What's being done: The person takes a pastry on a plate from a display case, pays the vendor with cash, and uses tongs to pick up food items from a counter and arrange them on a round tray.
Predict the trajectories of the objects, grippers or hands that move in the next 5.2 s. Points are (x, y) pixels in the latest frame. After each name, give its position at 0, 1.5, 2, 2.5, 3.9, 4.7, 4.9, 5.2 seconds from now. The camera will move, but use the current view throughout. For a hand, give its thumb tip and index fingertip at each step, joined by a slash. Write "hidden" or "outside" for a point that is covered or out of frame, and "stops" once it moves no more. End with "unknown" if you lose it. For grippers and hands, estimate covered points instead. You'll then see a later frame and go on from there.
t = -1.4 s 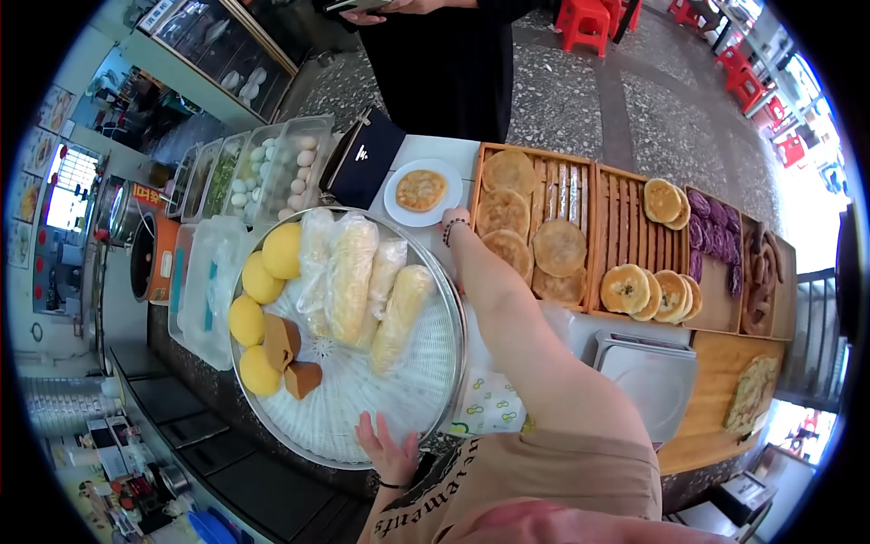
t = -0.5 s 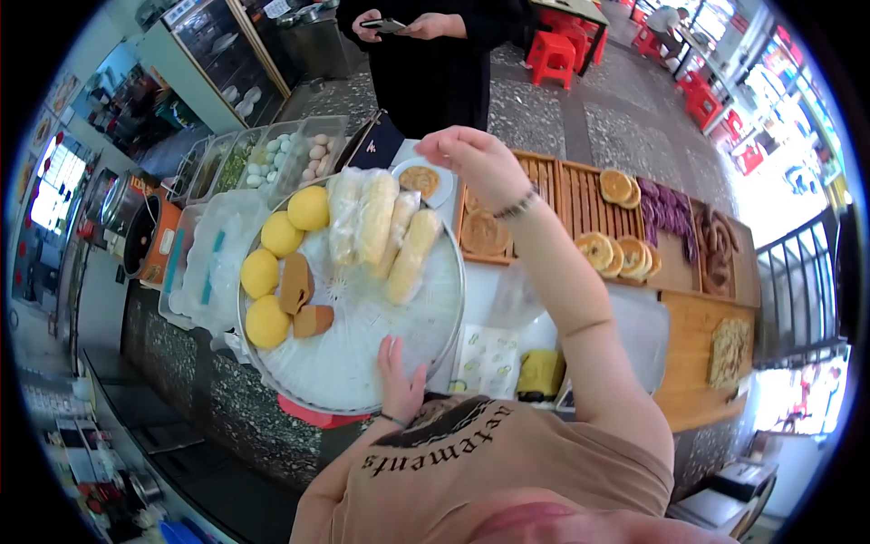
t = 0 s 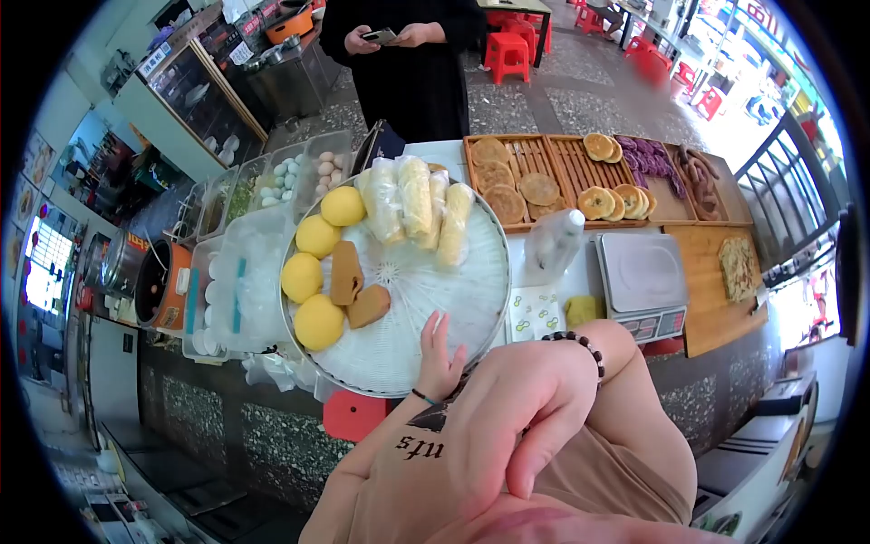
left hand: (463, 348)/(444, 316) (449, 355)/(448, 326) (444, 353)/(441, 326) (444, 354)/(442, 329) (485, 333)/(471, 305) (495, 304)/(484, 280) stops
right hand: (538, 489)/(484, 498) (447, 339)/(451, 331) (447, 337)/(452, 333) (445, 337)/(450, 330) (785, 195)/(787, 180) (586, 324)/(583, 305) (562, 336)/(562, 331) (581, 325)/(583, 331)

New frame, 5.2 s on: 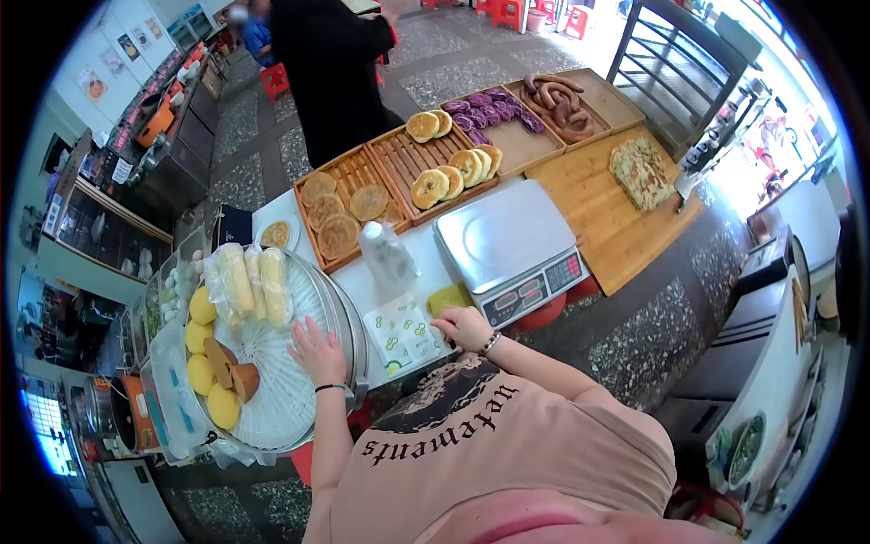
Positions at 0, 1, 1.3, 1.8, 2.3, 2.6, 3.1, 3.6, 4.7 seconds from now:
right hand: (434, 324)/(444, 328) (458, 347)/(462, 346) (465, 335)/(475, 335) (484, 335)/(435, 287) (371, 366)/(386, 354) (321, 379)/(300, 369) (320, 368)/(312, 364) stops

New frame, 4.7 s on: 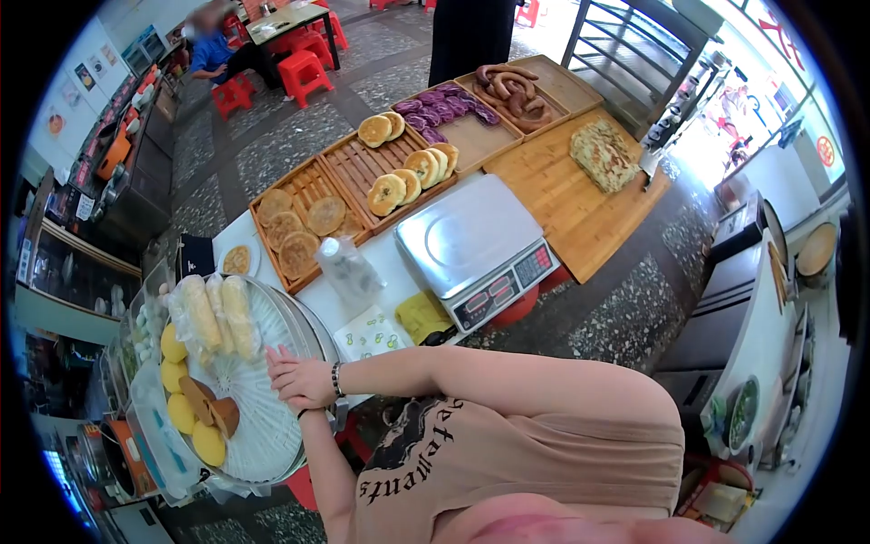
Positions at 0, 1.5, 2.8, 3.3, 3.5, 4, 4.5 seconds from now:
left hand: (310, 356)/(279, 346) (304, 360)/(279, 346) (314, 384)/(285, 361) (638, 373)/(652, 338) (679, 353)/(694, 321) (719, 240)/(713, 225) (731, 188)/(725, 178)
right hand: (295, 407)/(288, 402) (296, 403)/(290, 398) (355, 402)/(354, 353) (635, 385)/(635, 378) (681, 369)/(679, 364) (725, 252)/(727, 239) (741, 217)/(740, 213)

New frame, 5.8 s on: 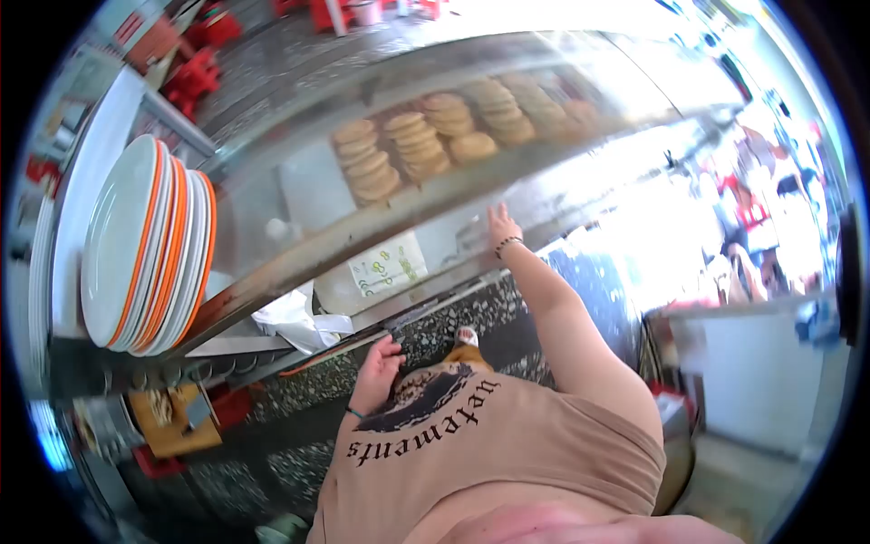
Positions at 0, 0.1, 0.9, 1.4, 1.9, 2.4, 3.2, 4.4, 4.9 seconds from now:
metal tongs: hidden hidden (359, 403) outside (192, 539) (159, 526) (120, 505) (130, 533) outside
left hand: (394, 360)/(391, 339) (401, 361)/(395, 341) (347, 448)/(328, 431) outside (207, 542)/(207, 540) (178, 536)/(178, 533) (131, 512)/(132, 511) (141, 540)/(142, 540) outside
right hand: (493, 231)/(492, 210) (494, 220)/(491, 205) (397, 417)/(394, 405) outside outside (167, 535)/(168, 534) (124, 511)/(127, 509) (136, 537)/(136, 535) outside

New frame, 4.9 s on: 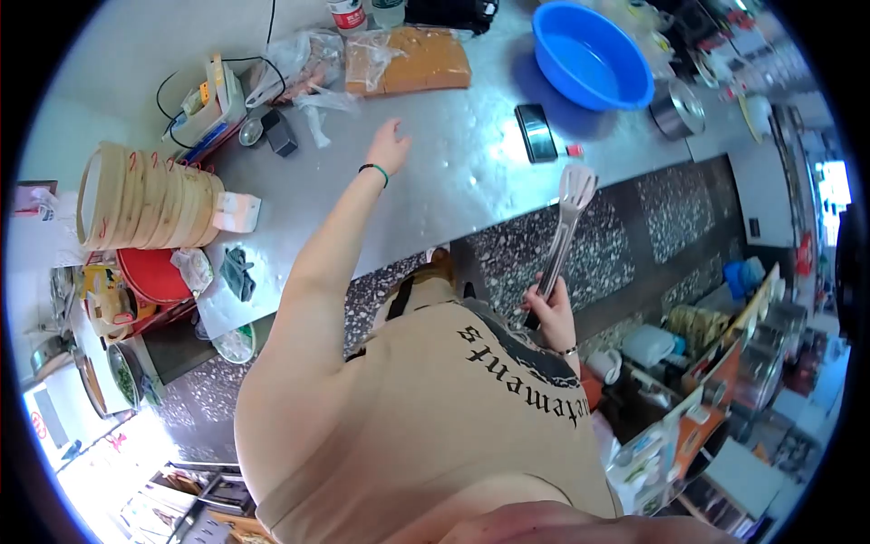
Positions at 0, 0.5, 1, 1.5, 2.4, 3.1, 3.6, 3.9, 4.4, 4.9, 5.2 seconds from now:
metal tongs: (561, 242) (465, 146) (456, 112) (488, 106) (488, 122) (437, 80) (400, 73) (424, 57) (462, 55) (432, 90) (463, 74)
slab of brown cake: (409, 61) (409, 61) (407, 54) (421, 100) (418, 99) (429, 103) stops
clear plastic cake wrap: (381, 58) (385, 40) (380, 41) (412, 125) (408, 128) (401, 89) (414, 95) (425, 113) (433, 109) (437, 114) (445, 116)
crumpled scrap of clear plastic: (326, 101) (326, 101) (326, 101) (398, 206) (295, 222) stops
left hand: (409, 138)/(398, 122) (374, 64)/(362, 56) (353, 65)/(355, 65) (404, 219)/(409, 217) (408, 156)/(394, 154) (423, 119)/(422, 121) (445, 129)/(416, 123) (432, 198)/(428, 204) (482, 150)/(474, 119) (467, 150)/(455, 140) (467, 168)/(457, 157)
right hand: (530, 294)/(538, 281) (484, 190)/(485, 178) (472, 151)/(473, 143) (515, 140)/(510, 137) (527, 155)/(523, 138) (455, 113)/(456, 109) (412, 93)/(414, 92) (452, 64)/(447, 50) (489, 83)/(498, 65) (466, 116)/(472, 101) (497, 99)/(499, 85)

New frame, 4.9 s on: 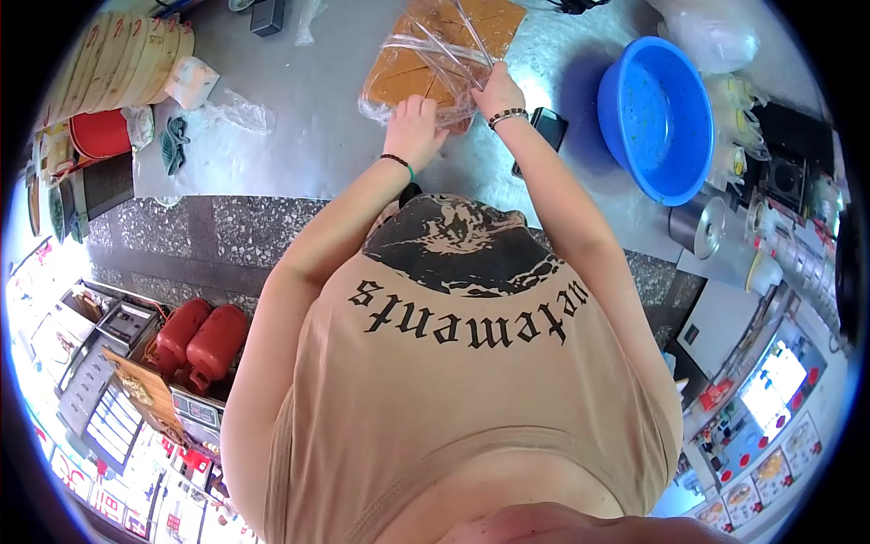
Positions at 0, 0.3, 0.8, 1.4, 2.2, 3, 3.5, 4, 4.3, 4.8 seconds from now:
metal tongs: (457, 38) (506, 42) (436, 48) (466, 46) (484, 123) (479, 113) (279, 250) (299, 485) (294, 488) (292, 488)
clear plastic cake wrap: (428, 82) (436, 88) (426, 92) (431, 109) (424, 134) (373, 187) (397, 255) hidden hidden hidden
wedge of brown cake: (453, 109) (453, 109) (453, 109) (453, 109) (454, 127) (429, 76) (219, 256) (283, 487) (289, 484) (294, 486)
left hand: (444, 132)/(438, 113) (437, 146)/(433, 129) (433, 134)/(428, 128) (443, 170)/(445, 158) (467, 196)/(474, 165) (372, 195)/(362, 167) (309, 371)/(297, 355) (370, 459)/(363, 455) (383, 462)/(378, 459) (368, 483)/(363, 480)
right hand: (475, 89)/(495, 76) (523, 92)/(538, 79) (462, 89)/(468, 73) (492, 90)/(509, 75) (527, 124)/(525, 118) (512, 168)/(501, 154) (345, 250)/(330, 243) (308, 472)/(304, 464) (301, 479)/(287, 471) (297, 480)/(280, 477)

